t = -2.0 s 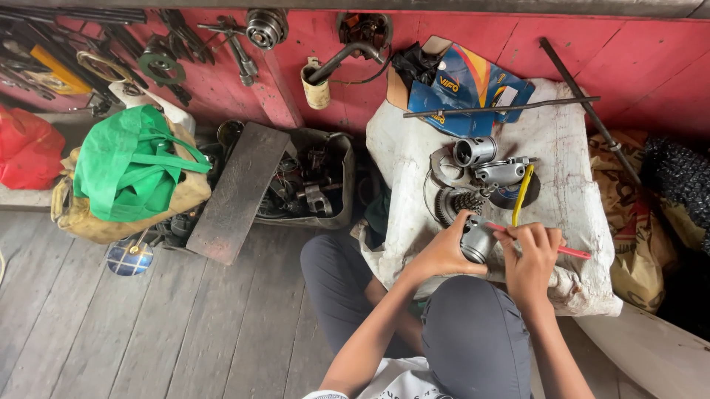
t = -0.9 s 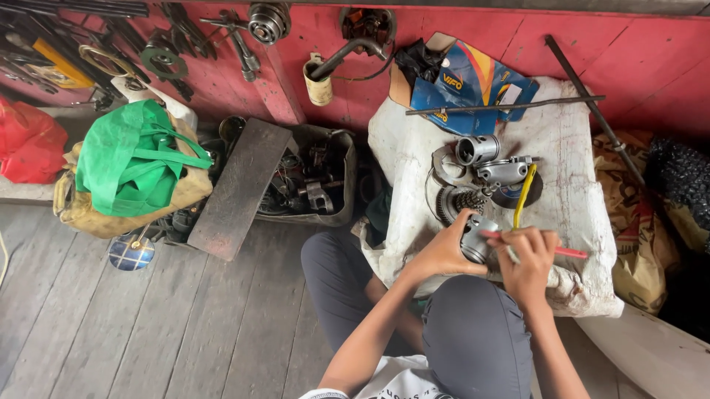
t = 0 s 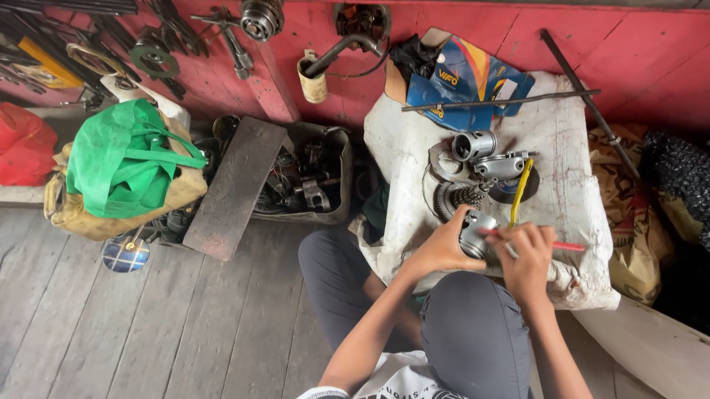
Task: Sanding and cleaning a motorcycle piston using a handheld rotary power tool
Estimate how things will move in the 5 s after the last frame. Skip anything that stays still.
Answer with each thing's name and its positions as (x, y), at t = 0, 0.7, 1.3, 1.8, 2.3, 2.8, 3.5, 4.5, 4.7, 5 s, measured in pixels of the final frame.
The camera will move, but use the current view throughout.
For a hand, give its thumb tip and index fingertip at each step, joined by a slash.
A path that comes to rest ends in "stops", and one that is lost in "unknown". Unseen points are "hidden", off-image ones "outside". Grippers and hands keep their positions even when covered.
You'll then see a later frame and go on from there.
red-handled wire brush: (531, 239) (530, 239) (520, 247) (541, 238) (517, 248) (545, 240) (535, 245) (543, 239) (530, 244) (525, 246)
right hand: (485, 238)/(498, 238) (486, 235)/(498, 237) (479, 244)/(489, 242) (501, 234)/(507, 237) (480, 243)/(488, 243) (499, 229)/(508, 232) (496, 230)/(504, 236) (499, 228)/(508, 230) (491, 237)/(499, 237) (485, 240)/(493, 237)

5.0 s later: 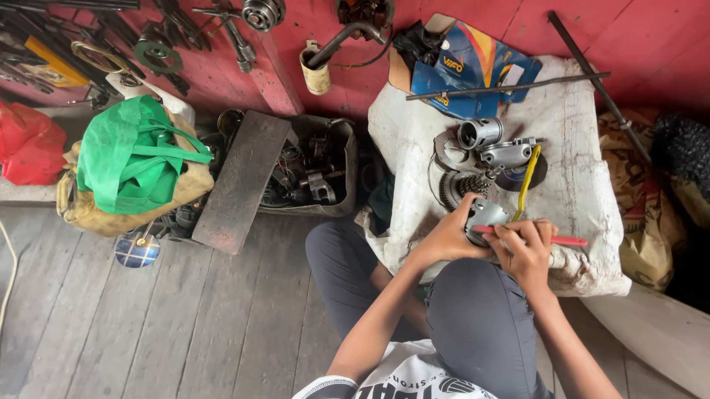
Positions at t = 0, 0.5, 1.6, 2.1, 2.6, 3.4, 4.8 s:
silver motorcycle piston: (485, 221) (486, 224) (483, 220) (483, 217) (476, 219) (510, 227) (492, 230)
red-handled wire brush: (529, 236) (556, 227) (539, 235) (534, 231) (534, 236) (560, 242) (555, 226)
left hand: (499, 255)/(486, 202) (495, 255)/(487, 204) (493, 255)/(486, 200) (493, 250)/(487, 200) (487, 251)/(478, 203) (528, 289)/(519, 187) (498, 272)/(485, 173)
right hand: (488, 230)/(497, 228) (511, 216)/(520, 220) (498, 222)/(508, 226) (491, 225)/(502, 229) (495, 228)/(504, 233) (562, 238)/(565, 235) (550, 227)/(560, 227)

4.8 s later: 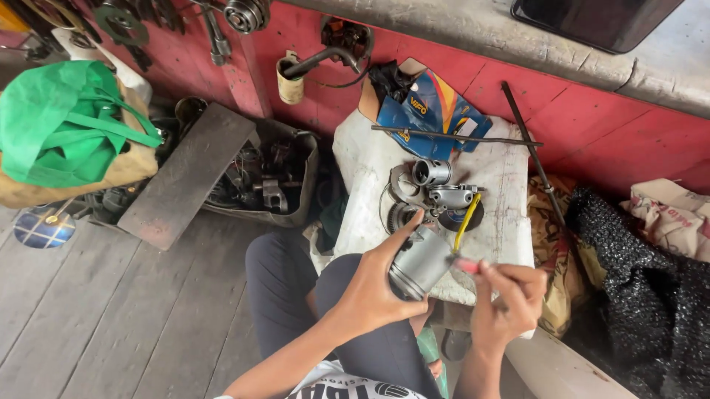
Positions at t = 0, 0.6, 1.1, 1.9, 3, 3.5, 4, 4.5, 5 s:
silver motorcycle piston: (422, 264) (419, 268) (336, 330) (323, 367) (403, 273) (403, 280) (410, 282) (404, 282) (413, 282)
red-handled wire brush: (477, 268) (485, 279) (418, 333) hidden (438, 299) (458, 294) (462, 300) (444, 308) (461, 283)
left hand: (421, 303)/(423, 211) (419, 312)/(421, 215) (373, 367)/(311, 274) (351, 390)/(299, 324) (417, 309)/(409, 230) (410, 307)/(411, 238) (412, 308)/(423, 247) (410, 308)/(422, 246) (412, 313)/(424, 247)
right hand: (474, 268)/(481, 269) (487, 273)/(492, 274) (393, 335)/(396, 346) unknown

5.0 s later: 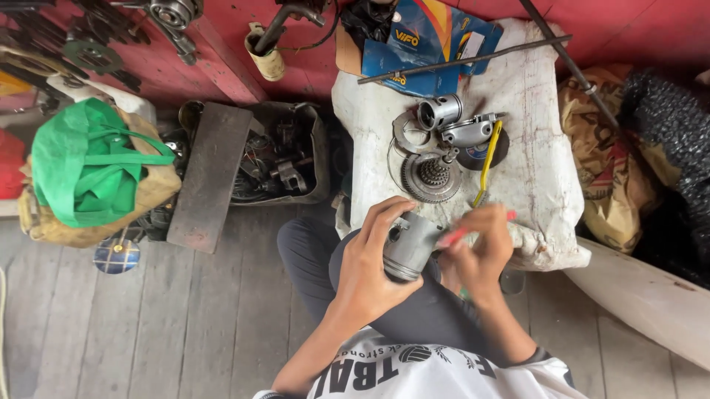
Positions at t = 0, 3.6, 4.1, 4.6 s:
silver motorcycle piston: (410, 246) (465, 278) (465, 270) (466, 272)
red-handled wire brush: (473, 228) (503, 253) (500, 246) (498, 245)
right hand: (436, 243)/(453, 233) (485, 278)/(462, 243) (485, 274)/(459, 232) (487, 273)/(461, 235)

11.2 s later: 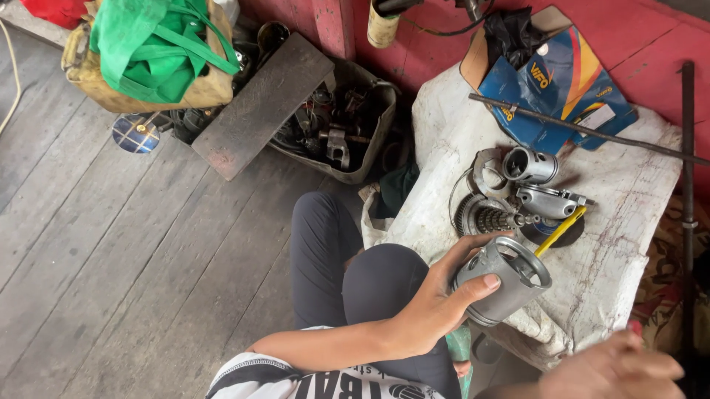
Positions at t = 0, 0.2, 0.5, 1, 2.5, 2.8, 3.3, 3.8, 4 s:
silver motorcycle piston: (503, 280) (506, 286) (505, 294) (506, 298) (492, 300) (493, 304) (492, 297) stops
red-handled wire brush: (633, 330) (560, 346) (542, 335) (617, 320) (548, 338) (583, 329) (560, 336) (555, 321) (607, 310)
left hand: (492, 282)/(510, 238) (493, 290)/(513, 246) (493, 297)/(513, 252) (502, 302)/(517, 257) (484, 299)/(507, 255) (486, 302)/(509, 258) (484, 296)/(504, 258) (484, 292)/(500, 252) (489, 293)/(500, 249)
right hand: (649, 345)/(648, 354) (544, 373)/(590, 347) (531, 350)/(528, 341) (552, 309)/(562, 324) (490, 330)/(501, 335) (537, 314)/(538, 328) (507, 319)/(514, 332) (488, 310)/(499, 324) (539, 295)/(552, 313)

